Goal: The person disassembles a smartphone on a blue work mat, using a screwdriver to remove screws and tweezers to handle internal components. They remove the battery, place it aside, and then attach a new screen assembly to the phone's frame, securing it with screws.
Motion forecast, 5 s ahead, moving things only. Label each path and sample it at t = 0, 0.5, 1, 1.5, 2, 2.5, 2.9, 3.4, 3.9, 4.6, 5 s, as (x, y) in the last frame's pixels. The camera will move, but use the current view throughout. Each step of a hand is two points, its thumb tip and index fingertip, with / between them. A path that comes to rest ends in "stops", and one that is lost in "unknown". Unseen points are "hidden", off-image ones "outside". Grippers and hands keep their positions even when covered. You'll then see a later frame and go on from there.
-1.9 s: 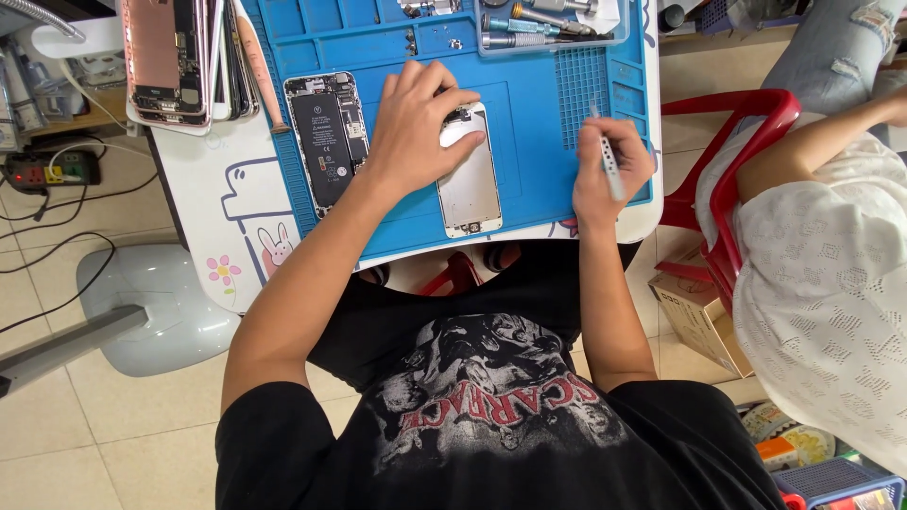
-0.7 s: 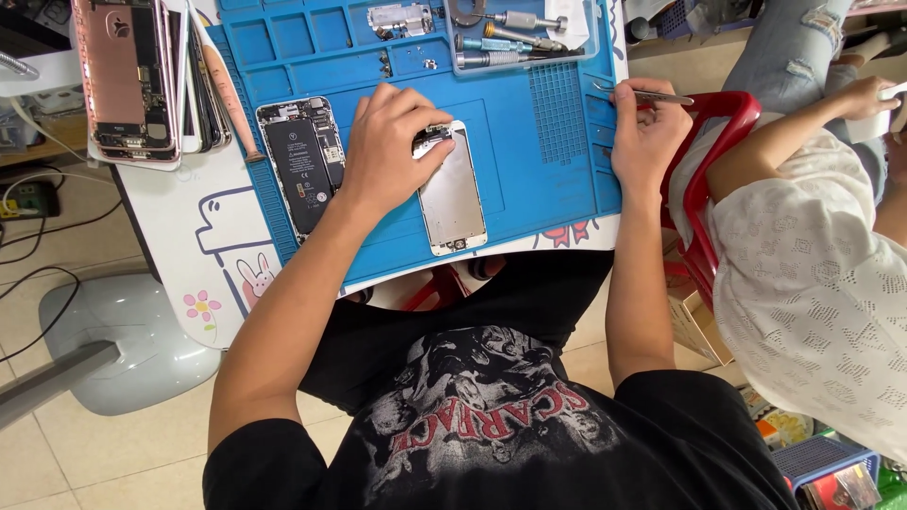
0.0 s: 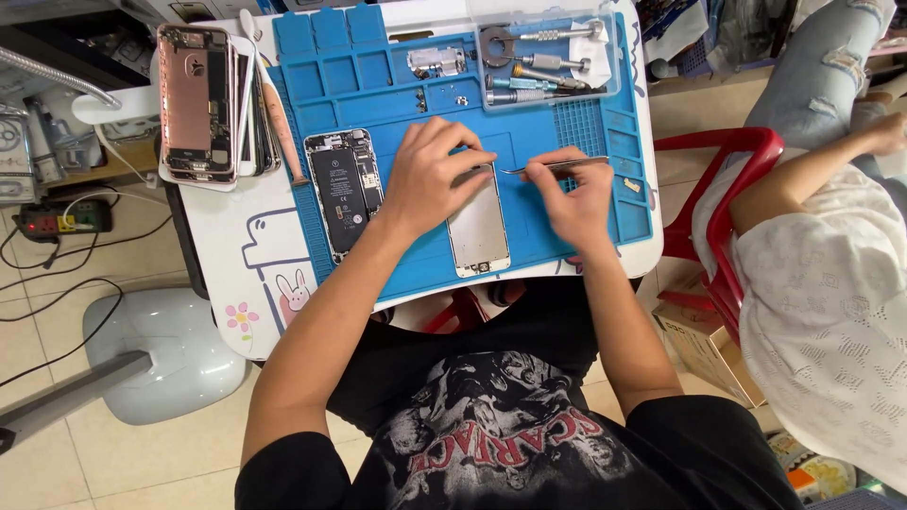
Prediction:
curved metal tweezers: (558, 166) (550, 163) (563, 162) (562, 162) (561, 151) (551, 130) (541, 121) (536, 131) (545, 154) (537, 162) (534, 165)
left hand: (486, 169)/(488, 163) (485, 165)/(482, 170) (487, 156)/(486, 163) (477, 148)/(483, 151) (481, 145)/(487, 147) (469, 136)/(475, 136) (466, 137)/(473, 135) (467, 136)/(475, 128) (471, 137)/(479, 134) (474, 142)/(482, 137) (474, 145)/(482, 139)
right hand: (531, 160)/(528, 166) (524, 155)/(515, 162) (541, 154)/(533, 165) (534, 154)/(537, 150) (535, 148)/(531, 155) (517, 124)/(514, 131) (523, 114)/(519, 130) (512, 126)/(505, 129) (502, 141)/(501, 139) (498, 150)/(495, 153) (495, 152)/(492, 156)

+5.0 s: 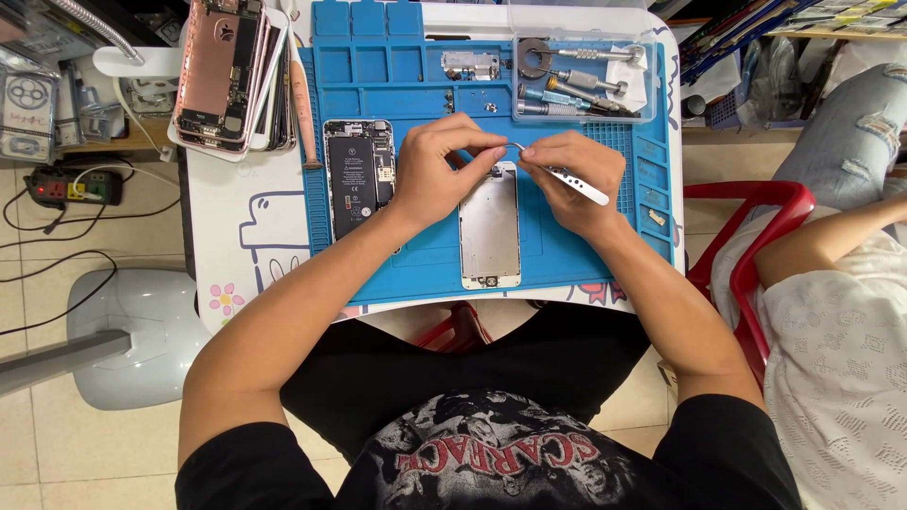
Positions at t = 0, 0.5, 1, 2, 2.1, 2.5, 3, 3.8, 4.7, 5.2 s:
curved metal tweezers: (558, 173) (559, 171) (567, 151) (554, 158) (556, 158) (555, 158) (554, 158) (560, 155) (565, 200) (565, 200)
left hand: (497, 146)/(506, 139) (496, 146)/(505, 142) (498, 156)/(509, 146) (498, 175)/(501, 164) (498, 175)/(501, 165) (497, 177)/(501, 164) (497, 177)/(501, 164) (497, 176)/(503, 164) (495, 171)/(504, 165) (496, 172)/(502, 155)
right hand: (519, 155)/(514, 157) (518, 154)/(515, 159) (523, 146)/(520, 149) (521, 159)/(517, 164) (521, 159)/(517, 162) (522, 159)/(517, 161) (519, 159)/(517, 163) (527, 153)/(526, 158) (595, 109)/(582, 100) (584, 71)/(588, 64)

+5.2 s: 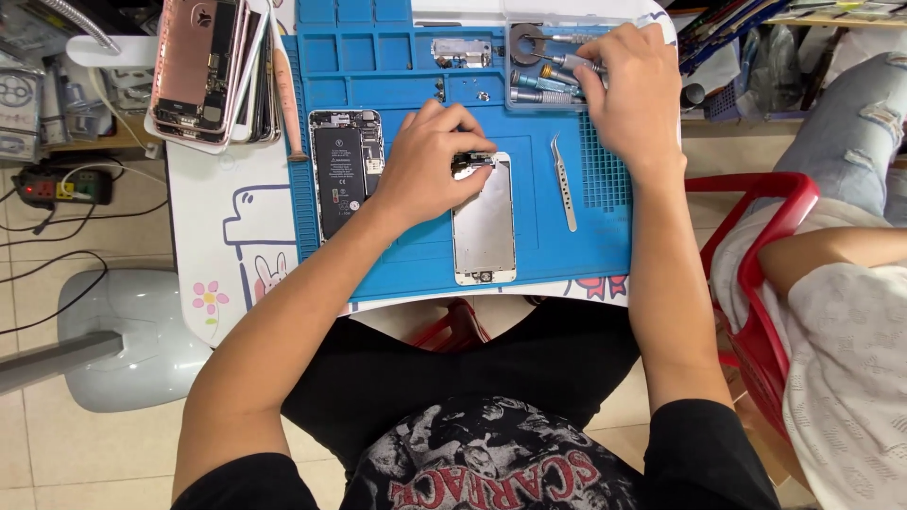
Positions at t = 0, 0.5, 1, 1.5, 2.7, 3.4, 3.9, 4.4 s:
thick silver precision screwdriver: (581, 64) (581, 114) (548, 120) (533, 132) (532, 127) (556, 117) (551, 126) (550, 129)
left hand: (490, 169)/(496, 151) (493, 170)/(495, 154) (487, 173)/(490, 156) (486, 173)/(489, 159) (496, 175)/(494, 163) (494, 146)/(489, 146) stops
right hand: (580, 64)/(584, 56) (555, 116)/(552, 115) (529, 122)/(523, 123) (514, 133)/(510, 127) (515, 134)/(511, 137) (548, 120)/(541, 114) (540, 130)/(538, 121) (537, 134)/(535, 124)

